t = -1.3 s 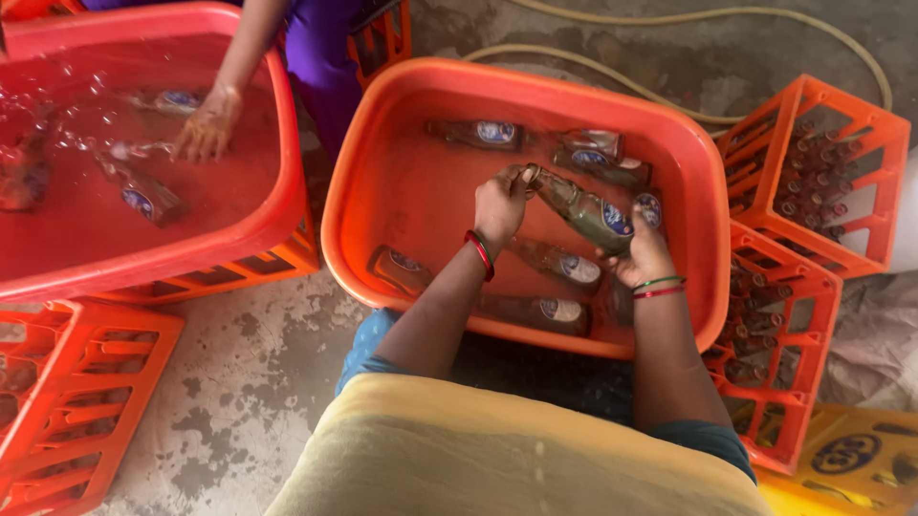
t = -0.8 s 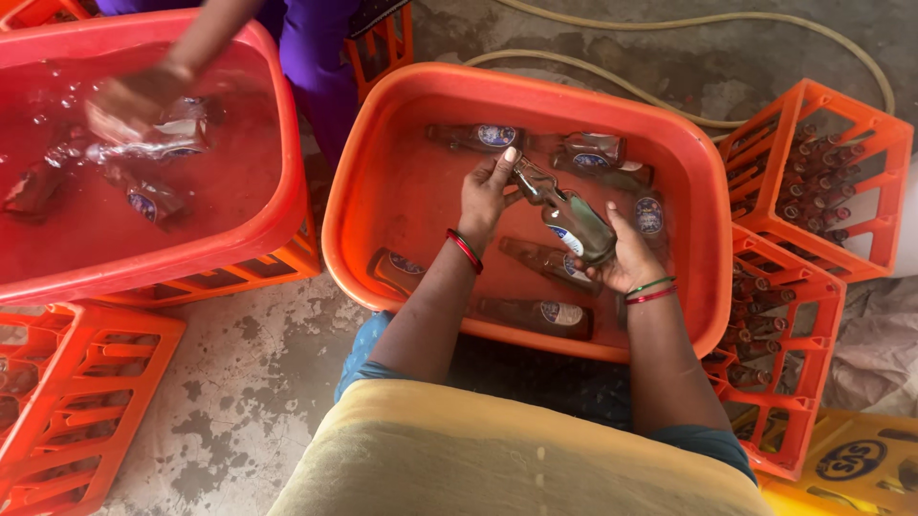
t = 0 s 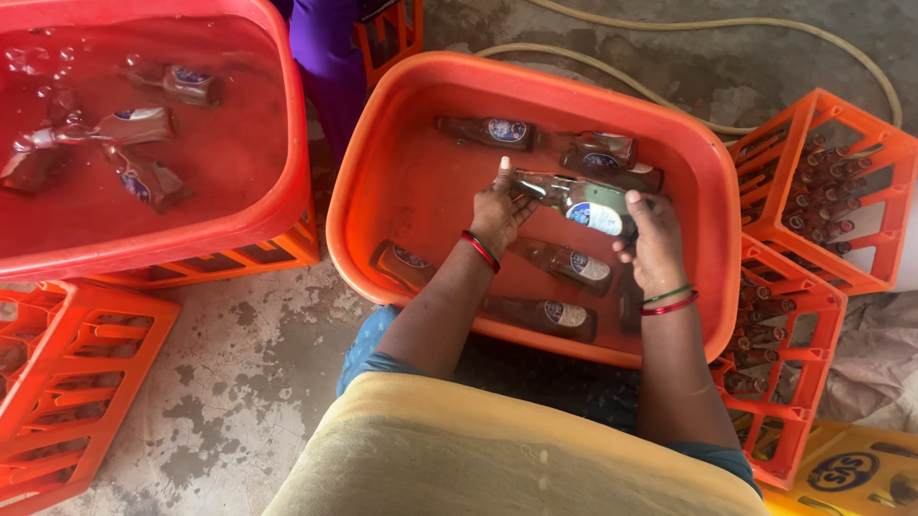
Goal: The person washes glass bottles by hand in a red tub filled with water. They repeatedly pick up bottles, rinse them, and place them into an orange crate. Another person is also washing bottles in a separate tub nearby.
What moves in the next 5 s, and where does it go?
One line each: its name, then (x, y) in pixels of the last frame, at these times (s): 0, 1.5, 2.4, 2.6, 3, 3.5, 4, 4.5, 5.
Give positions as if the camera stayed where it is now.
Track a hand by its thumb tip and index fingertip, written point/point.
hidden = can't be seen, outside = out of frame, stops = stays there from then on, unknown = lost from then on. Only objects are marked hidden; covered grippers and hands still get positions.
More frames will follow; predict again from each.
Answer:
glass bottle with blue and white label: (577, 201) (620, 193) (558, 223) (557, 222) (550, 223) (601, 216) (620, 188) stops
left hand: (505, 160)/(519, 178) (545, 179)/(545, 196) (518, 205)/(510, 205) (518, 208)/(504, 200) (523, 199)/(510, 198) (556, 186)/(544, 187) (545, 187)/(550, 194) (541, 186)/(528, 197) (548, 182)/(550, 190)
right hand: (635, 191)/(633, 199) (669, 174)/(686, 178) (607, 219)/(599, 225) (605, 221)/(597, 227) (605, 224)/(592, 232) (642, 204)/(620, 207) (675, 169)/(679, 169) (668, 166)/(681, 163) (687, 165)/(686, 173)

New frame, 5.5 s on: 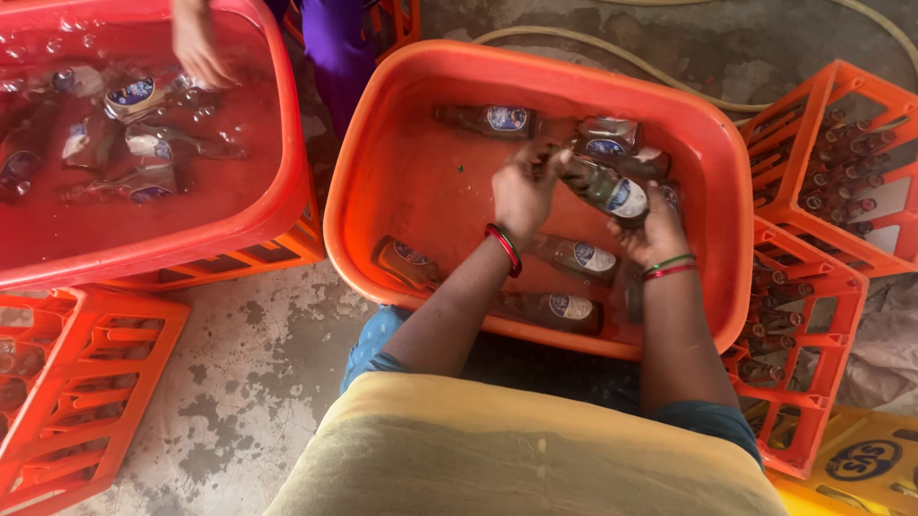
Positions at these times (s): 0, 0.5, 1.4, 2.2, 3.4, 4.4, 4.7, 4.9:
glass bottle with blue and white label: (602, 186) (599, 172) (609, 173) (628, 185) hidden hidden hidden hidden
glass bottle with blue and white label: (574, 257) (574, 257) (574, 257) (574, 257) (574, 257) (574, 198) (588, 205) (560, 205)
left hand: (564, 155)/(553, 155) (522, 159)/(503, 167) (535, 171)/(519, 172) (652, 203)/(627, 160) (480, 222)/(494, 210) (544, 166)/(528, 143) (540, 177)/(534, 166) (539, 170)/(542, 168)
right hand: (657, 177)/(631, 186) (670, 150)/(660, 179) (662, 149)/(678, 167) (667, 212)/(689, 193) (695, 348)/(717, 362) (622, 205)/(618, 203) (642, 193)/(620, 199) (644, 197)/(625, 201)

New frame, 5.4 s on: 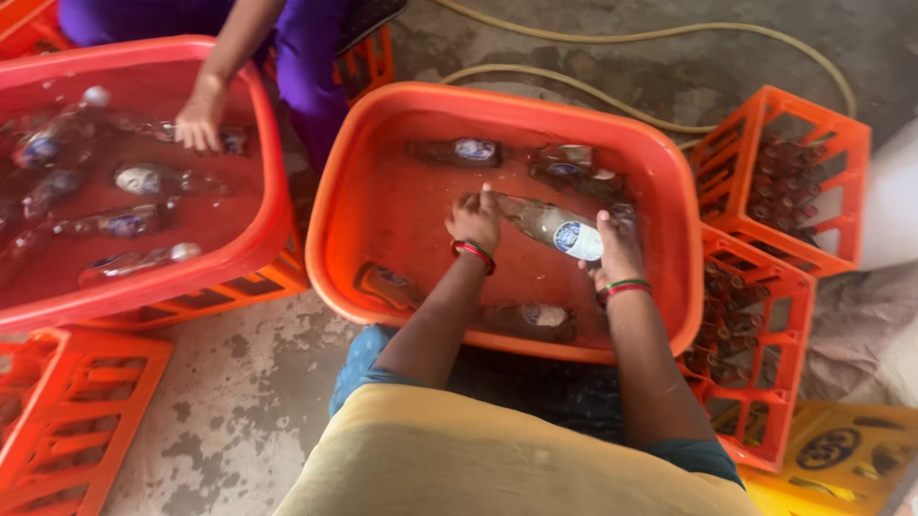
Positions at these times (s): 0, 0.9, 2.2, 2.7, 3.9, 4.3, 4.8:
glass bottle with blue and white label: (549, 225) (600, 236) (557, 233) (571, 229) (619, 198) stops
left hand: (511, 198)/(503, 207) (531, 220)/(531, 219) (514, 202)/(517, 196) (536, 195)/(541, 186) (445, 251)/(455, 231) (440, 267)/(444, 261) (446, 275)/(456, 272)
right hand: (618, 220)/(611, 227) (632, 222)/(613, 229) (619, 230)/(595, 244) (614, 233)/(584, 233) (676, 186)/(684, 193) stops

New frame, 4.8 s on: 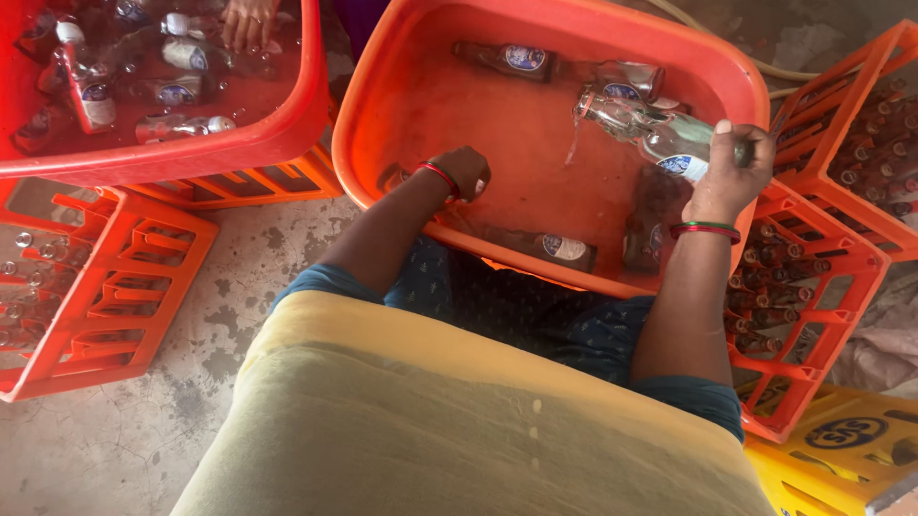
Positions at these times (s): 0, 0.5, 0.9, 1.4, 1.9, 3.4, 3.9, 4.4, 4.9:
glass bottle with blue and white label: (654, 130) (654, 135) (651, 133) (652, 132) (640, 149) (621, 159) (601, 168) (582, 179) (619, 156)
left hand: (462, 197)/(474, 195) (345, 173)/(342, 161) (289, 242)/(284, 213) (378, 129)/(373, 75) (552, 175)/(560, 120) (554, 178)/(555, 157) (532, 177)/(536, 169) (516, 153)/(517, 157) (544, 169)/(546, 158)
right hand: (724, 124)/(736, 131) (717, 122)/(730, 130) (714, 120)/(726, 128) (711, 118)/(723, 127) (689, 128)/(708, 128) (637, 136)/(663, 126) (623, 146)/(644, 141) (626, 160)/(631, 171) (633, 133)/(668, 119)

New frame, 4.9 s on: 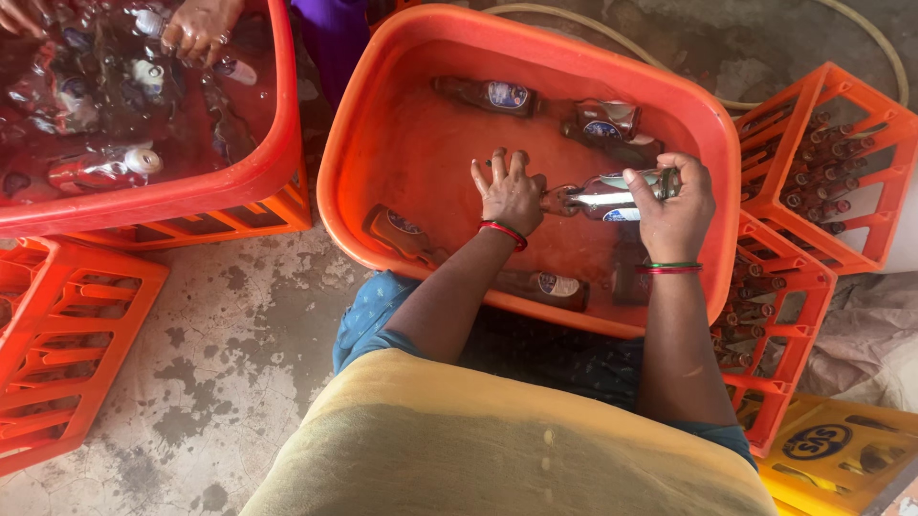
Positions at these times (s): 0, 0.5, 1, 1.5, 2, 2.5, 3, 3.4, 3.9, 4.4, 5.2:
glass bottle with blue and white label: (612, 193) (603, 195) (636, 176) (803, 348) (730, 398) hidden hidden hidden hidden hidden hidden
glass bottle with blue and white label: (541, 288) (541, 288) (541, 288) (541, 288) (541, 288) (541, 288) (541, 288) (553, 266) (561, 200) (616, 213) (610, 210)
left hand: (536, 205)/(538, 194) (532, 206)/(538, 196) (609, 145)/(602, 125) (871, 341)/(900, 280) (517, 209)/(510, 197) (453, 272)/(466, 244) (474, 294)/(481, 277) (532, 249)/(531, 235) (524, 157)/(506, 138) (533, 161)/(530, 163) (545, 177)/(547, 179)
right hand: (628, 174)/(660, 162) (607, 181)/(645, 165) (691, 182)/(676, 174) (791, 335)/(844, 323) (756, 382)/(751, 389) (717, 372)/(715, 378) (666, 232)/(679, 218) (563, 242)/(570, 225) (605, 200)/(582, 209) (642, 196)/(630, 199) (666, 199)/(633, 206)

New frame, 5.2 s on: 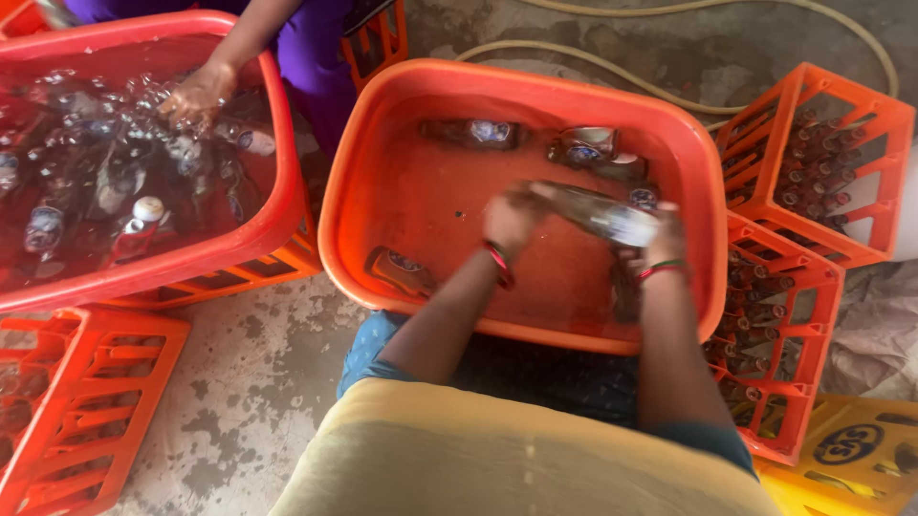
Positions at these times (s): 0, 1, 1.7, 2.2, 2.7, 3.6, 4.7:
glass bottle with blue and white label: (600, 215) (609, 211) (603, 210) (619, 202) (612, 193) (584, 186) (610, 186)
left hand: (537, 190)/(539, 191) (545, 185)/(548, 186) (538, 185)/(542, 181) (552, 184)/(557, 185) (543, 176)/(539, 159) (518, 163)/(514, 148) (534, 179)/(535, 176)
right hand: (655, 199)/(626, 209) (656, 200)/(627, 212) (648, 211)/(624, 213) (675, 198)/(655, 200) (686, 193)/(675, 186) (633, 229)/(647, 181) (647, 226)/(672, 180)

